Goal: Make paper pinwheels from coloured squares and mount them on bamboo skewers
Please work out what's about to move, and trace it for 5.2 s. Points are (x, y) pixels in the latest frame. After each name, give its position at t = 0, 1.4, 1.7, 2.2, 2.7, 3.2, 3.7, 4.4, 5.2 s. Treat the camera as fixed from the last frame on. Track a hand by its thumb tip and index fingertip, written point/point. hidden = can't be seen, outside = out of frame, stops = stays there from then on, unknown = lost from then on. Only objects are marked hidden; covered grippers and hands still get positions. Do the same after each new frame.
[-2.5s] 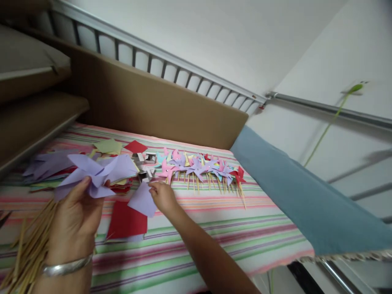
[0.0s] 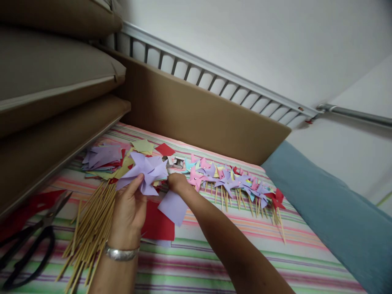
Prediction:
purple paper pinwheel: (146, 172) (185, 199) (190, 201) (192, 203) (193, 204) (204, 211) (210, 215) stops
small metal pin: hidden (202, 223) (198, 225) (200, 228) (201, 232) (215, 225) hidden hidden hidden
left hand: (144, 174)/(140, 167) (187, 195)/(183, 191) (192, 200)/(189, 196) (195, 203)/(191, 200) (197, 203)/(192, 198) (204, 210)/(201, 206) (213, 218)/(212, 213) (214, 220)/(211, 224) (215, 223)/(213, 220)
right hand: (166, 183)/(168, 180) (206, 223)/(202, 226) (202, 224)/(199, 226) (203, 228)/(200, 231) (203, 234)/(199, 231) (219, 225)/(217, 227) (213, 222)/(211, 224) stops

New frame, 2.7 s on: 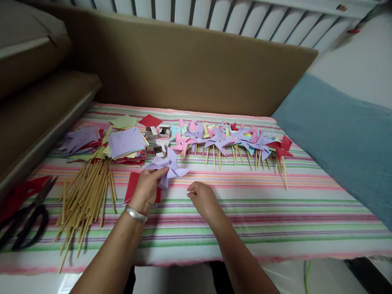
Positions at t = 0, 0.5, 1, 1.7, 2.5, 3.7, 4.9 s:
purple paper pinwheel: (168, 168) (179, 173) (188, 176) (188, 177) (188, 178) (188, 182) (187, 182)
left hand: (171, 167)/(168, 163) (180, 173)/(179, 169) (189, 178)/(190, 173) (190, 179)/(189, 183) (192, 182)/(190, 180) (190, 184)/(187, 179) (188, 183)/(186, 182)
right hand: (191, 193)/(187, 192) (194, 184)/(192, 185) (191, 182)/(189, 184) (191, 183)/(189, 184) (192, 183)/(191, 184) (190, 184)/(193, 186) (188, 182)/(192, 180)

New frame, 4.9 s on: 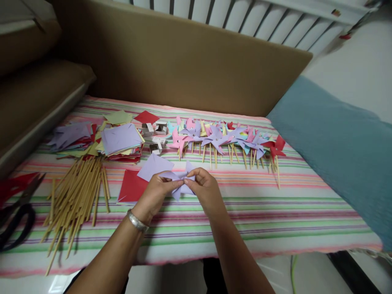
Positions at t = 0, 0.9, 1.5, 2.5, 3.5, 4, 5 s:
purple paper pinwheel: (183, 180) (187, 184) (195, 186) (216, 205) (185, 192) stops
bamboo skewer: hidden hidden hidden (168, 187) (176, 180) (177, 185) (177, 186)
left hand: (185, 181)/(182, 180) (190, 182)/(186, 182) (123, 183)/(124, 181) (173, 173)/(171, 169) (181, 177)/(181, 174) (185, 183)/(184, 181) (184, 183)/(185, 182)
right hand: (184, 180)/(188, 178) (187, 185)/(188, 179) (194, 184)/(194, 177) (223, 203)/(217, 195) (192, 191)/(189, 191) (197, 190)/(189, 191) (194, 187)/(190, 186)

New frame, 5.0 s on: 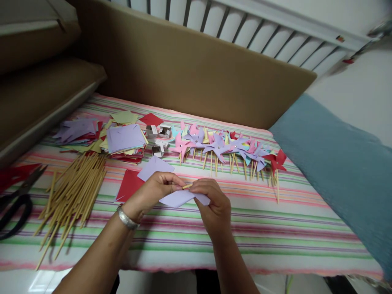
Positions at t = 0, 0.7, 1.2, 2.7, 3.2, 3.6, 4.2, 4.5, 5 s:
purple paper pinwheel: (185, 197) (185, 197) (185, 197) (185, 194) (189, 186) (173, 165) (172, 160) (172, 161) (192, 159)
bamboo skewer: (178, 190) (178, 190) (178, 190) hidden (172, 199) (171, 191) (174, 185) (174, 185) (192, 179)
left hand: (185, 188)/(185, 187) (186, 188)/(185, 187) (186, 188)/(186, 187) (188, 190)/(188, 190) (187, 190)/(186, 187) (175, 174)/(173, 170) (172, 169)/(168, 164) stops
right hand: (194, 193)/(190, 192) (194, 193)/(190, 191) (195, 193)/(190, 192) (194, 191)/(194, 189) (193, 184)/(193, 175) (175, 196)/(172, 191) (173, 198)/(173, 198) (175, 195)/(176, 194) (192, 187)/(190, 188)

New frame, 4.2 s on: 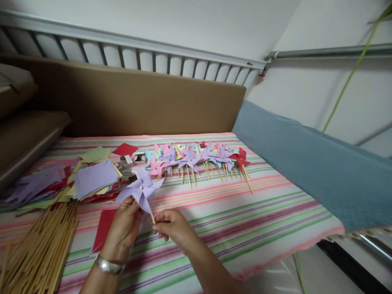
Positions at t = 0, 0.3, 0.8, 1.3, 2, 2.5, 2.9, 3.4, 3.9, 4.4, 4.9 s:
purple paper pinwheel: (141, 189) (142, 190) (162, 182) (209, 163) (205, 161) stops
purple slit paper square: (137, 201) (137, 201) (137, 201) (137, 201) (137, 201) (137, 201) (137, 201) (141, 202) (144, 199) (146, 197) (148, 197)
bamboo skewer: (151, 212) (151, 213) (169, 200) (210, 178) stops
left hand: (146, 197)/(142, 193) (147, 199)/(143, 192) (148, 198)/(145, 190) (146, 198)/(143, 190) (139, 196)/(137, 189) (69, 197)/(64, 194) (116, 202)/(115, 193) (128, 208)/(125, 193) (136, 201)/(136, 195) (139, 200)/(137, 196) (137, 198)/(137, 198)
right hand: (153, 227)/(154, 226) (154, 223)/(156, 221) (171, 208)/(170, 210) (212, 185)/(209, 189) (208, 182)/(210, 182) (211, 188)/(211, 187) (146, 214)/(145, 212) (151, 208)/(150, 206) (162, 206)/(162, 203) (156, 208)/(156, 208) (157, 208)/(157, 209)

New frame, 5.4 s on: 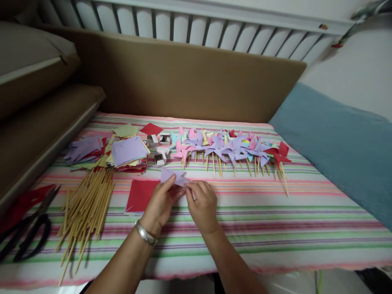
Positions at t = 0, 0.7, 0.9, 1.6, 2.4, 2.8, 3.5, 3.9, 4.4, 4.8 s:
purple slit paper square: (175, 177) (175, 176) (178, 177) (183, 181) (184, 187) (188, 194) (175, 181) (176, 182) (185, 186) (186, 188)
left hand: (177, 176)/(180, 178) (175, 178)/(174, 175) (180, 180)/(179, 177) (185, 184)/(185, 183) (183, 187)/(181, 183) (189, 194)/(188, 191) (175, 181)/(175, 179) (175, 182)/(174, 182) (187, 190)/(186, 190) (188, 191)/(188, 193)
right hand: (188, 187)/(184, 187) (180, 191)/(180, 193) (183, 189)/(181, 190) (186, 187)/(187, 190) (196, 182)/(199, 176) (191, 196)/(190, 184) (195, 192)/(193, 175) (189, 197)/(185, 198) (187, 194)/(186, 195) (189, 193)/(188, 194)

